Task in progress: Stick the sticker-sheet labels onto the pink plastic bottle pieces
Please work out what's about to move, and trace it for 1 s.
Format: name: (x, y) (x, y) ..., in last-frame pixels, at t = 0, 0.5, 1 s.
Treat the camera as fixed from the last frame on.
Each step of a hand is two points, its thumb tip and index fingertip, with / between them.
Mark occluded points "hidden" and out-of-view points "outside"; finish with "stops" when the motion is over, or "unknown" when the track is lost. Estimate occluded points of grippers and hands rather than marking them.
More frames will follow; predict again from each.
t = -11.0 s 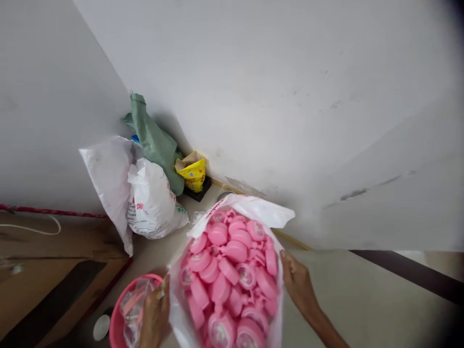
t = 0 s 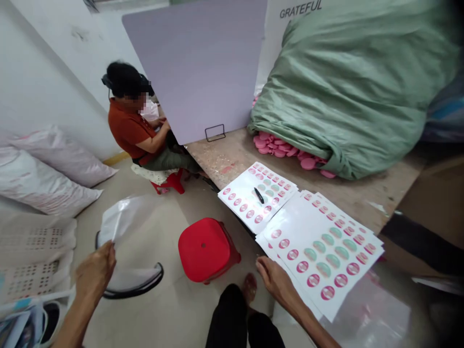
clear plastic bag with black trim: (130, 246) (185, 223) (187, 192)
left hand: (116, 249)/(114, 246) (178, 196)/(179, 200) (191, 168)/(192, 170)

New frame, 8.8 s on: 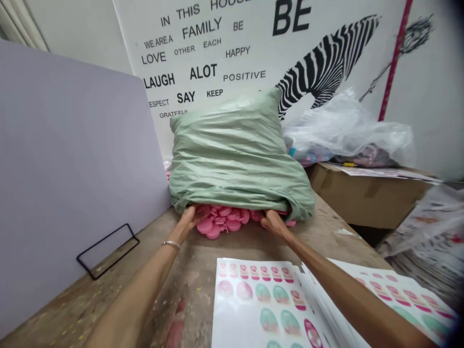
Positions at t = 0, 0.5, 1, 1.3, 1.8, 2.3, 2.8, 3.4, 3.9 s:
black tweezers: hidden hidden hidden hidden (287, 302) outside outside (264, 274) (263, 279)
large green woven sack: (236, 159) (236, 141) (234, 160) stops
pile of pink plastic bottle pieces: (228, 219) (228, 219) (231, 231) (233, 239) (227, 237) stops
round pink plastic bottle piece: hidden hidden (255, 253) (258, 256) (253, 331) outside (215, 294) (232, 308) (234, 305)
left hand: (203, 197)/(204, 198) (191, 164)/(190, 161) (209, 234)/(208, 231) (203, 255)/(206, 246) outside/(240, 324) outside (219, 290)/(219, 283) (240, 301)/(236, 295) (243, 302)/(237, 294)

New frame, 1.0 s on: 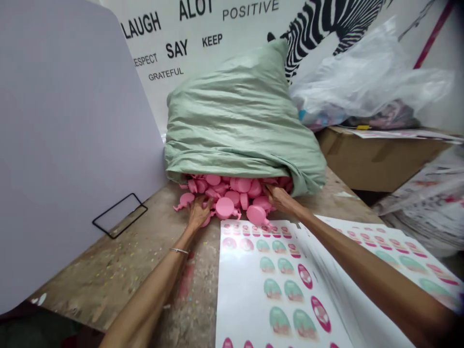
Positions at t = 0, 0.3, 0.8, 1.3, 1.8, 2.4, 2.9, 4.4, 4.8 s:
black tweezers: hidden hidden (283, 252) (291, 315) outside (264, 232) (262, 236) (254, 237) (253, 238)
round pink plastic bottle piece: (257, 215) (259, 217) (254, 272) (198, 326) (220, 248) (235, 257) (237, 256) (235, 261) (232, 265)
round pink sticker: (246, 245) (246, 245) (246, 245) (246, 245) (246, 245) (246, 245) (246, 245) (237, 253) (234, 257)
left hand: (212, 200)/(211, 198) (207, 217)/(210, 210) (249, 304)/(242, 267) (204, 327)/(209, 316) (223, 243)/(223, 238) (242, 251)/(239, 247) (245, 251)/(240, 246) (218, 246)/(237, 244) (215, 251)/(235, 246)
right hand: (265, 189)/(263, 187) (281, 215)/(278, 209) (285, 301)/(299, 307) outside outside (267, 242)/(263, 246) (264, 245)/(262, 245) (249, 259)/(244, 253) (243, 264)/(241, 256)

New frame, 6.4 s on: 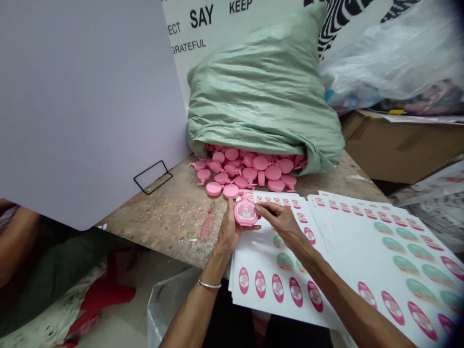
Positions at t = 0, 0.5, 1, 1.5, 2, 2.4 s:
black tweezers: (262, 207) (262, 207) (260, 207) (261, 210) (268, 218) (286, 224)
round pink plastic bottle piece: (246, 213) (246, 212) (244, 212) (239, 215) (216, 271) (196, 318)
left hand: (232, 198)/(248, 198) (233, 199)/(245, 197) (232, 198)/(245, 196) (243, 207)/(243, 204) unknown
right hand: (255, 208)/(253, 206) (255, 207)/(252, 206) (254, 208)/(252, 206) (251, 210)/(257, 204) (255, 215)/(259, 209) (272, 222)/(275, 227)

